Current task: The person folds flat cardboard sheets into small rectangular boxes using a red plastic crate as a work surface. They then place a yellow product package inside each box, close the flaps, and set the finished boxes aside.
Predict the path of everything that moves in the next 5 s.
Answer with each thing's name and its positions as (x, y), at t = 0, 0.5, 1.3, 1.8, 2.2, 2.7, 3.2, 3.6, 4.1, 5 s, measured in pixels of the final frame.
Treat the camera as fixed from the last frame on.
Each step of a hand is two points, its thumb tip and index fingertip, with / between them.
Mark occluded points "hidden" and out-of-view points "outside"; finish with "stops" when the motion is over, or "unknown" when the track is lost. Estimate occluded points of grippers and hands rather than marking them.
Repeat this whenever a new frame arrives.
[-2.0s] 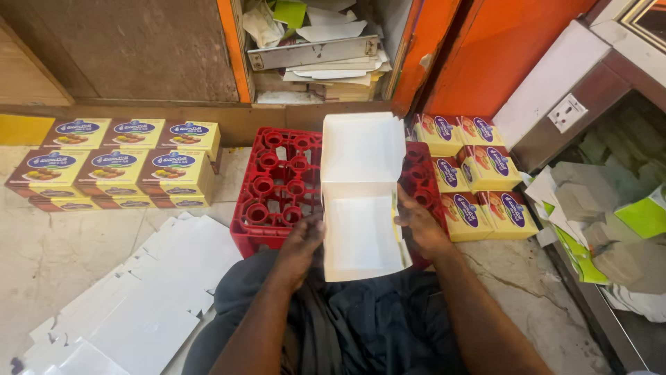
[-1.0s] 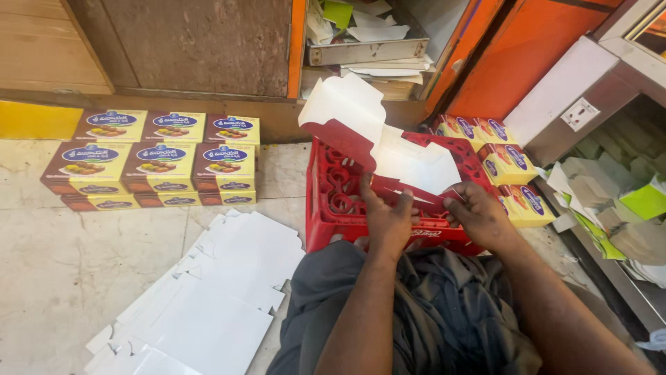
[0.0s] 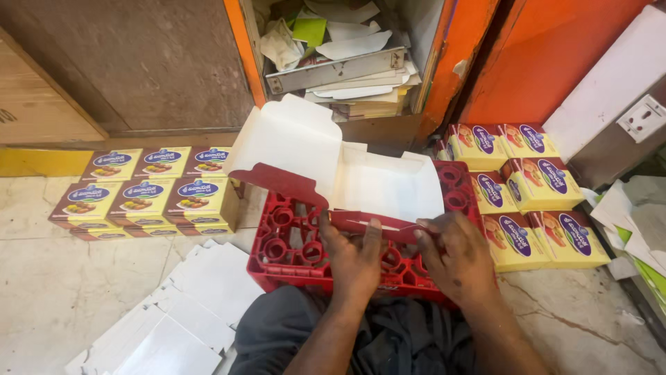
yellow and maroon sweet box: (349, 177) (350, 183) (365, 196) (335, 209) (377, 198) (389, 202) (387, 205) (368, 216) (389, 222) (382, 218)
left hand: (374, 222)/(328, 206) (382, 240)/(337, 215) (380, 246)/(343, 215) (317, 217)/(288, 215) (370, 245)/(325, 205) (381, 258)/(384, 221) (394, 256)/(377, 217) (382, 248)/(361, 230) (392, 266)/(372, 233) (367, 247)/(367, 237)
right hand: (419, 231)/(427, 222) (411, 237)/(414, 231) (397, 260)/(406, 243) (392, 266)/(394, 241) (413, 237)/(446, 205) (406, 249)/(441, 210) (407, 253)/(438, 213) (423, 241)/(409, 230) (428, 236)/(433, 210) (422, 235)/(427, 213)

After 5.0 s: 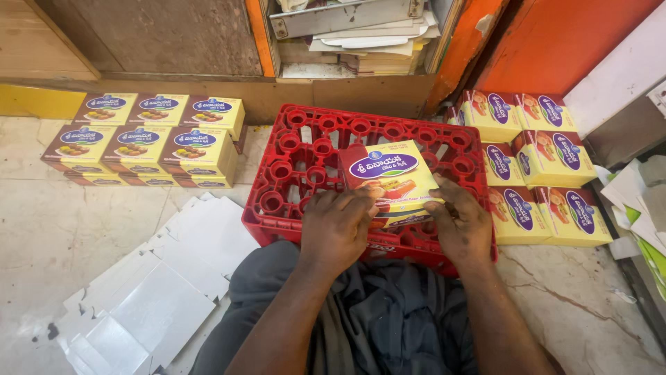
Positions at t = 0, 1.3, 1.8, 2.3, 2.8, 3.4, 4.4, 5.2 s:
yellow and maroon sweet box: (389, 182) (388, 177) (400, 202) (387, 213) (388, 214) (386, 197) (375, 188) (397, 173)
left hand: (372, 209)/(373, 199) (371, 209)/(365, 197) (376, 204)/(364, 209) (375, 214)/(368, 188) (379, 221)/(366, 187) (374, 222)/(361, 189) (362, 234)/(361, 204) (363, 215)/(348, 176)
right hand: (428, 204)/(436, 182) (443, 195)/(433, 184) (451, 207)/(420, 163) (403, 251)/(410, 182) (407, 255)/(413, 185) (437, 206)/(442, 175) (406, 224)/(404, 196) (421, 217)/(438, 177)

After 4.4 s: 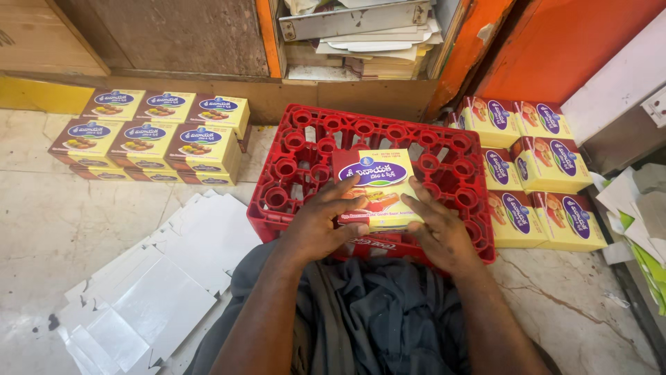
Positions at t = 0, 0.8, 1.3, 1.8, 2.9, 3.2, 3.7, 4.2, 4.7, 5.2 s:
yellow and maroon sweet box: (377, 187) (399, 173) (522, 157) (507, 150) (503, 157) stops
flat white die-cut cardboard sheet: (161, 285) (161, 285) (161, 285) (161, 285) (161, 285) (161, 285) (163, 290) (143, 299) (124, 160) (397, 177)
left hand: (363, 231)/(363, 202) (364, 213)/(350, 175) (378, 219)/(367, 188) (387, 219)/(373, 197) (348, 230)/(340, 206) (219, 225)/(216, 221) (227, 273)/(224, 272) (222, 273)/(216, 271) (126, 234)/(133, 231) (348, 225)/(357, 214)
right hand: (406, 224)/(404, 196) (421, 216)/(438, 177) (503, 177)/(539, 168) (485, 180)/(498, 166) (363, 228)/(368, 205) (360, 232)/(369, 206) (360, 229)/(369, 204) (358, 229)/(368, 203) (359, 230)/(368, 204) (504, 197)/(508, 173)

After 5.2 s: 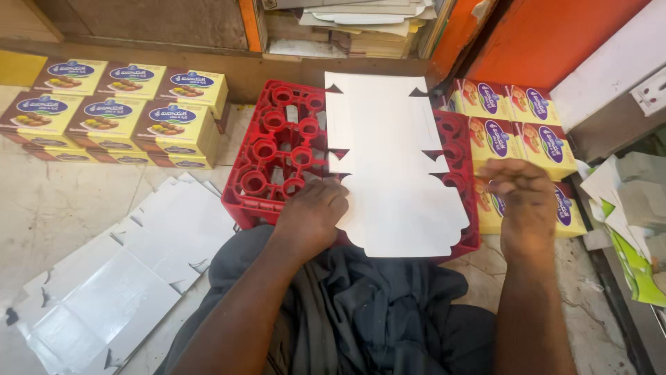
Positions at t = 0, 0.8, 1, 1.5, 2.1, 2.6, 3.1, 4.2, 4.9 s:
flat white die-cut cardboard sheet: (387, 165) (372, 143) (372, 145) (368, 144) (366, 144) (368, 143) (320, 153) (289, 177) (291, 177)
left hand: (335, 214)/(344, 203) (342, 219)/(341, 220) (347, 214)/(346, 213) (347, 214)/(337, 196) (328, 209)/(323, 181) (335, 217)/(327, 185) (318, 225)/(336, 208) (354, 200)/(344, 195) (327, 202)/(312, 172)
right hand: (495, 187)/(500, 162) (389, 232)/(392, 207) (387, 220)/(393, 206) (331, 273)/(353, 209) (372, 271)/(386, 208) (339, 266)/(349, 209) (376, 232)/(380, 218) (372, 218)/(381, 190) (356, 237)/(376, 197)

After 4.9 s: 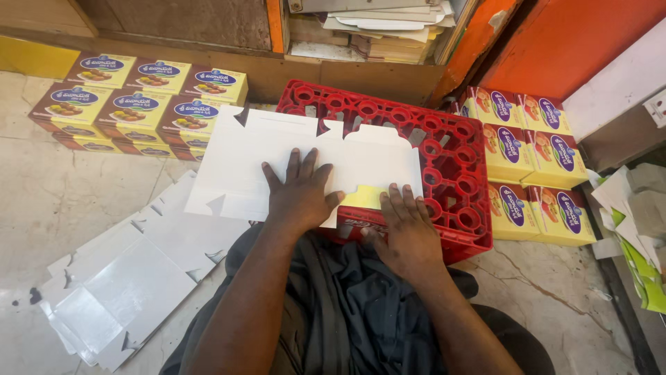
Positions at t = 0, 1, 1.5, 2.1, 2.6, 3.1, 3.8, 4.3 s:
flat white die-cut cardboard sheet: (307, 169) (307, 169) (324, 170) (325, 170) (339, 169) (341, 169) (362, 174) (362, 174)
left hand: (340, 195)/(326, 165) (337, 200)/(330, 170) (355, 209)/(349, 195) (339, 208)/(339, 201) (351, 200)/(340, 172) (339, 199)/(337, 187) (352, 211)/(351, 188) (346, 239)/(346, 195)
right hand: (366, 230)/(387, 193) (340, 249)/(352, 197) (357, 245)/(366, 198) (352, 255)/(366, 198) (347, 250)/(360, 201) (360, 239)/(362, 202) (360, 242)/(374, 197) (362, 238)/(378, 194)

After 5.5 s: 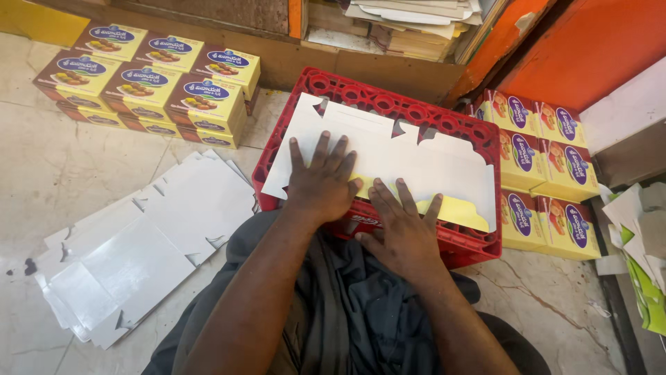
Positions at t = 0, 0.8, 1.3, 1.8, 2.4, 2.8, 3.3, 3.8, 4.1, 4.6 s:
flat white die-cut cardboard sheet: (382, 165) (384, 166) (388, 168) (422, 172) (425, 171) (427, 172) (425, 165) (426, 165) (400, 158) (389, 166)
left hand: (359, 182)/(351, 152) (370, 185)/(361, 151) (327, 172)/(317, 144) (359, 217)/(350, 175) (338, 187)/(335, 173) (339, 199)/(334, 193) (369, 215)/(356, 210) (365, 220)/(352, 178) (344, 207)/(351, 191) (388, 261)/(392, 240)
right hand: (359, 239)/(375, 190) (361, 240)/(376, 189) (364, 237)/(381, 191) (360, 243)/(381, 191) (362, 244)/(379, 193) (363, 240)/(386, 191) (370, 240)/(399, 194) (379, 236)/(411, 197) (385, 247)/(414, 217) (420, 235)/(425, 214)

